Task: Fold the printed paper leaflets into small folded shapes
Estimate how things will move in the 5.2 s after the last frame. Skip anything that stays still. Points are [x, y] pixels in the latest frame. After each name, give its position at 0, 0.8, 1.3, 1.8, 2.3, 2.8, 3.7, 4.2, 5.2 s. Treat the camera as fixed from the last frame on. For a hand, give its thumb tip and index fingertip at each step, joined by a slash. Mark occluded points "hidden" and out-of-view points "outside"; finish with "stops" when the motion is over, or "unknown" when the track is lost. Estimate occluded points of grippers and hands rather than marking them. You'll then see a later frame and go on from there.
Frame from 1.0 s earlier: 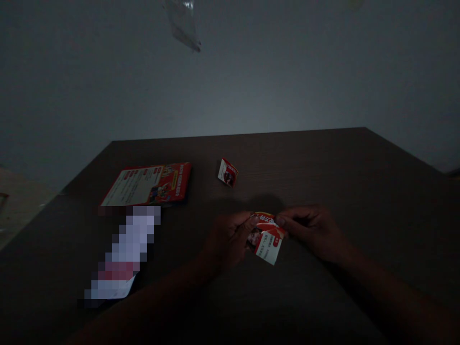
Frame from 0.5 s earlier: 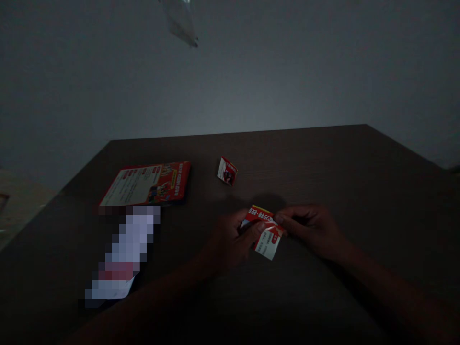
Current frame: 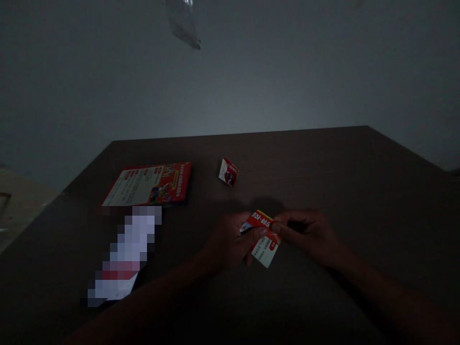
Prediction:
red and white folded paper leaflet: [262, 238] [270, 227] [270, 230] [270, 227] [265, 229] [260, 227] [261, 228] [262, 231] [263, 237]
left hand: [270, 230]/[266, 235] [279, 258]/[272, 226] [279, 255]/[275, 239] [264, 237]/[270, 232] [262, 236]/[267, 231] [250, 236]/[252, 238] [246, 228]/[243, 231] [247, 226]/[244, 230] [250, 230]/[243, 231]
right hand: [273, 227]/[271, 233] [275, 218]/[282, 227] [275, 218]/[279, 227] [274, 218]/[278, 230] [276, 238]/[268, 231] [276, 237]/[271, 238] [278, 231]/[271, 229] [273, 223]/[274, 227] [270, 221]/[273, 228]

